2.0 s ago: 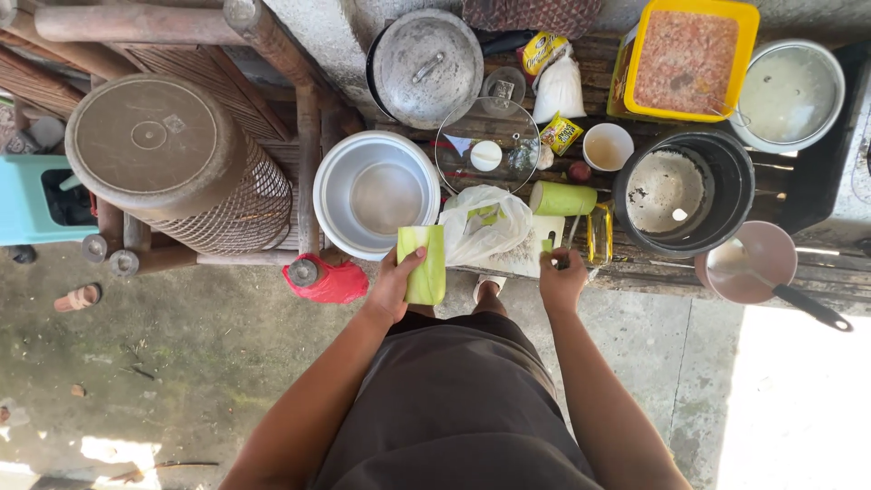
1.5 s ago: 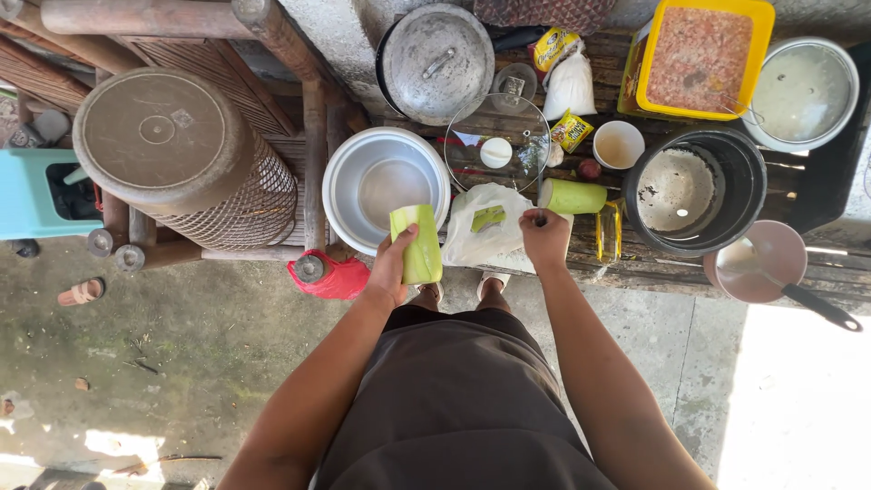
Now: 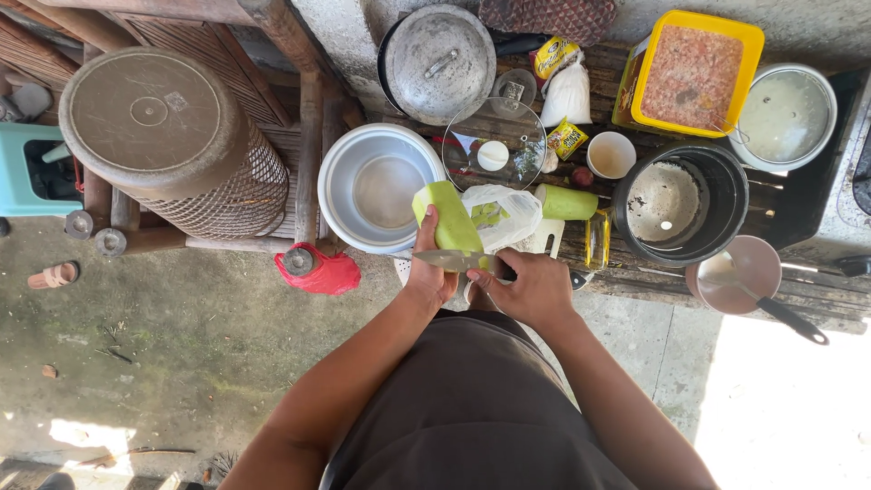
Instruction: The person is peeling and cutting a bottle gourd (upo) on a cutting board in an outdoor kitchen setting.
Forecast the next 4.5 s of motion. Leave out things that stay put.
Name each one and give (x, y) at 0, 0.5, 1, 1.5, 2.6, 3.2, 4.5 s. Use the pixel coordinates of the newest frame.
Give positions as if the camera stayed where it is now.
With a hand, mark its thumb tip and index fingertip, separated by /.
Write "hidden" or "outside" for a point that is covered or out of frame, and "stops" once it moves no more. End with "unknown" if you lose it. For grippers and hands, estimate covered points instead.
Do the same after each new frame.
peeled bottle gourd piece: (448, 222) (460, 228) (455, 221) (463, 226) (461, 235) (466, 253) (456, 248)
black-handled kitchen knife: (470, 261) (476, 271) (476, 262) (480, 264) (471, 251) (476, 231) (472, 251)
left hand: (424, 210)/(449, 207) (444, 211)/(454, 210) (441, 207)/(450, 205) (438, 206)/(456, 206) (438, 216)/(445, 215) (444, 228)/(447, 226) (423, 216)/(437, 206)
right hand: (469, 279)/(505, 274) (483, 282)/(508, 270) (479, 277)/(509, 269) (484, 273)/(508, 263) (475, 262)/(504, 263) (477, 242)/(499, 257) (471, 265)/(501, 267)

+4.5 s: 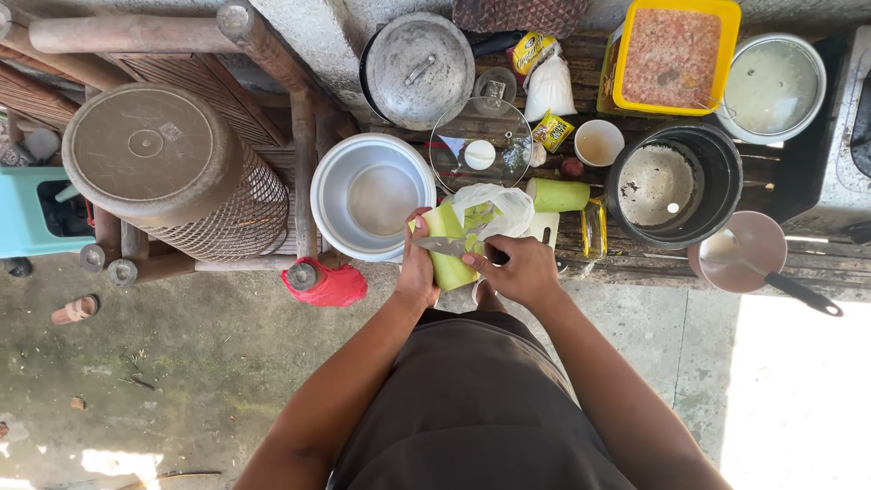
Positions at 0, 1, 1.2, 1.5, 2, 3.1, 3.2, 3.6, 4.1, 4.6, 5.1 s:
peeled bottle gourd piece: (448, 246) (459, 274) (464, 273) (458, 265) (461, 272) (456, 256) (455, 247) (439, 231) (438, 228) (459, 249) (448, 229)
black-handled kitchen knife: (463, 248) (468, 241) (477, 223) (474, 255) (481, 237) (470, 283) (468, 284) (475, 278) (467, 270) (468, 257) (471, 266)
left hand: (412, 218)/(426, 207) (431, 233)/(447, 226) (440, 236)/(457, 235) (431, 226)/(452, 225) (440, 229)/(464, 233) (426, 218)/(471, 229) (422, 216)/(464, 223) (395, 213)/(442, 206) (406, 208)/(441, 206) (431, 217)/(464, 220) (427, 206)/(454, 205)
right hand: (462, 262)/(493, 262) (469, 251)/(491, 254) (478, 234)/(495, 240) (478, 264)/(496, 266) (484, 246)/(496, 250) (475, 287)/(491, 282) (473, 293)/(492, 293) (475, 291)/(503, 291) (464, 283)/(496, 283) (474, 270)/(492, 259) (476, 281)/(500, 264)

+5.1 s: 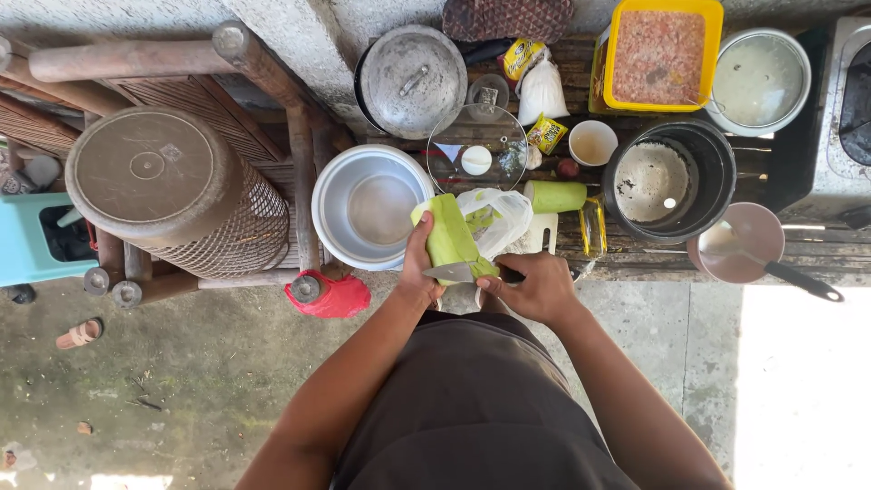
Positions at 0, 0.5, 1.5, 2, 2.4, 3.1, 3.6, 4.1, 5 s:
peeled bottle gourd piece: (448, 237) (457, 241) (463, 248) (472, 273) (432, 251) (453, 253) stops
black-handled kitchen knife: (472, 272) (483, 267) (479, 266) (487, 242) (500, 237) (498, 257) (519, 210) (456, 187) (489, 207)
left hand: (426, 215)/(452, 213) (434, 215)/(463, 216) (440, 217)/(467, 214) (451, 227)/(473, 234) (405, 222)/(435, 224) (426, 218)/(466, 222) (440, 212)/(464, 219) (428, 210)/(461, 214) (420, 222)/(459, 218)
right hand: (479, 286)/(501, 268) (487, 279)/(506, 262) (483, 278)/(503, 263) (490, 252)/(508, 250) (500, 234)/(494, 264) (501, 228)/(486, 273) (504, 209)/(508, 207) (483, 207)/(480, 191) (482, 232)/(486, 222)

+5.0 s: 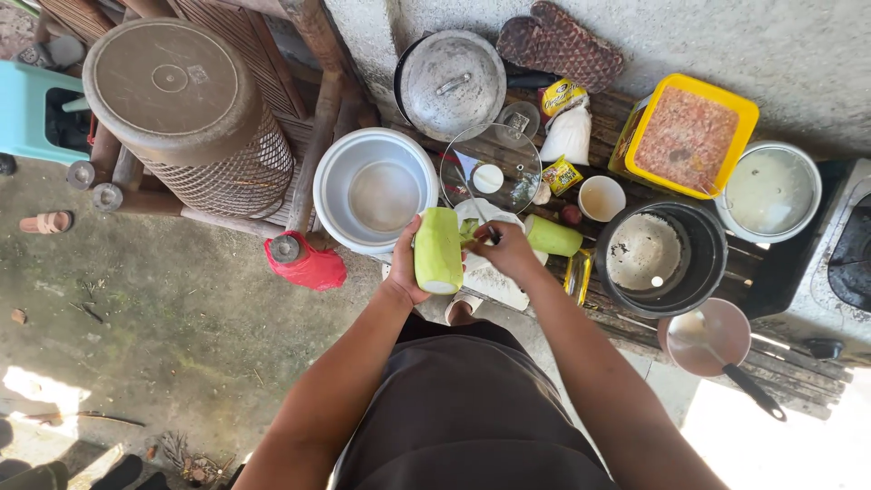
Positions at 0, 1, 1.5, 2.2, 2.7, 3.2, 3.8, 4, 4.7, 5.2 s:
peeled bottle gourd piece: (438, 250) (428, 253) (446, 262) (407, 241) (416, 237) (441, 235) (440, 226) (431, 237) (438, 264) (438, 282)
black-handled kitchen knife: (486, 225) (491, 221) (480, 226) (494, 229) (489, 233) (505, 232) (493, 233) (471, 239) (439, 264) (449, 248)
white plastic bag of peels: (486, 234) (443, 227) stops
left hand: (414, 216)/(454, 225) (405, 218)/(448, 228) (434, 224)/(467, 240) (374, 209)/(426, 214) (385, 208)/(435, 209) (378, 210)/(429, 202) (372, 206)/(434, 191) (379, 203)/(432, 202) (409, 211)/(436, 218) (417, 223)/(448, 234)
right hand: (471, 246)/(478, 238) (466, 239)/(469, 239) (463, 244)/(463, 245) (473, 246)/(476, 247) (474, 248)/(464, 243) (481, 251)/(477, 235) (496, 234)/(471, 239) (466, 254)/(476, 239) (437, 280)/(469, 273) (443, 265)/(469, 261)

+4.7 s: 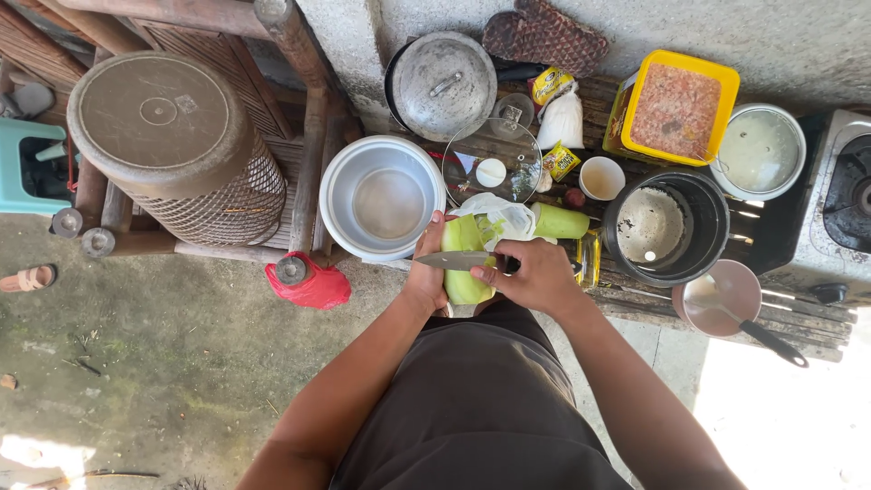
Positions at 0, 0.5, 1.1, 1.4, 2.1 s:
peeled bottle gourd piece: (465, 261) (466, 279) (471, 275) (474, 278) (468, 262)
black-handled kitchen knife: (470, 260) (475, 244) (475, 253) (484, 233) (478, 271)
left hand: (433, 212)/(456, 217) (439, 224)/(467, 231) (446, 221)/(468, 229) (452, 228)/(474, 236) (443, 219)/(469, 227)
right hand: (472, 276)/(498, 266) (473, 261)/(495, 254) (477, 263)/(496, 261) (487, 246)/(503, 250) (483, 283)/(499, 274)

